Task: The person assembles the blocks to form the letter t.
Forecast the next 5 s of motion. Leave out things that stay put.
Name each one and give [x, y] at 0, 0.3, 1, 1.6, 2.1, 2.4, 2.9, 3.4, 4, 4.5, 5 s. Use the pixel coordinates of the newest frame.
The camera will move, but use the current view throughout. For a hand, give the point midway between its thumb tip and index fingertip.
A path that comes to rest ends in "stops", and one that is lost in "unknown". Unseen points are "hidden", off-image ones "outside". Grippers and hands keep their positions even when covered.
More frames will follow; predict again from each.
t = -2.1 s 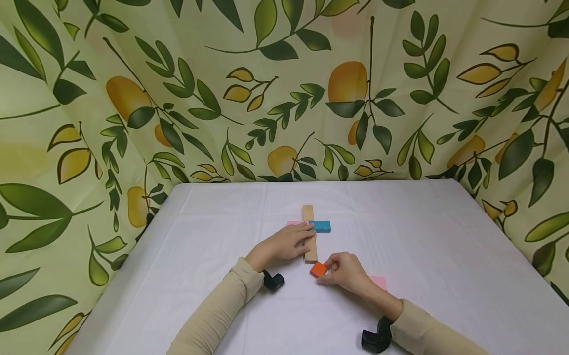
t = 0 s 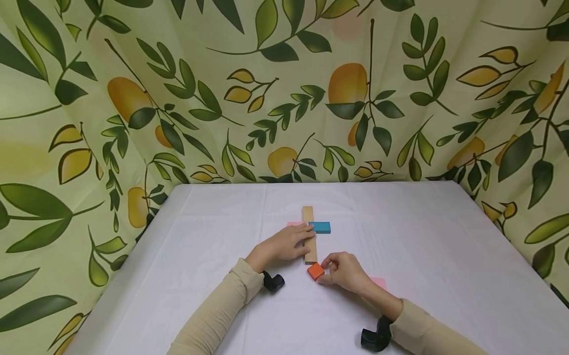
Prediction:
right hand: [323, 278] [326, 277] [333, 280] [343, 282] [354, 283] [361, 282] [372, 285] [377, 288] [380, 293] [379, 291] [376, 288]

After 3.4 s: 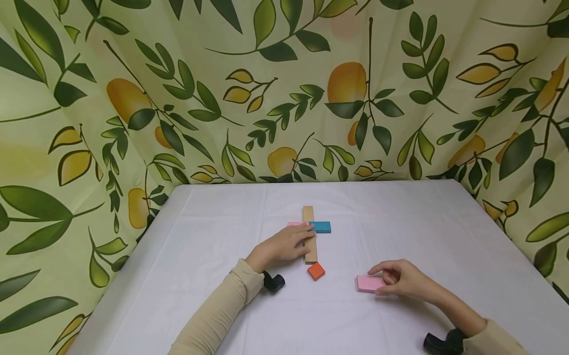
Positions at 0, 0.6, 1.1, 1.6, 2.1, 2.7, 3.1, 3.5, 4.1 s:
pink rectangular block: [371, 284] [371, 284] [371, 283] [367, 281] [361, 279] [353, 279] [348, 278] [346, 277] [343, 277]
right hand: [378, 288] [381, 293] [380, 290] [376, 287] [368, 285] [360, 284] [355, 283] [353, 283] [351, 282]

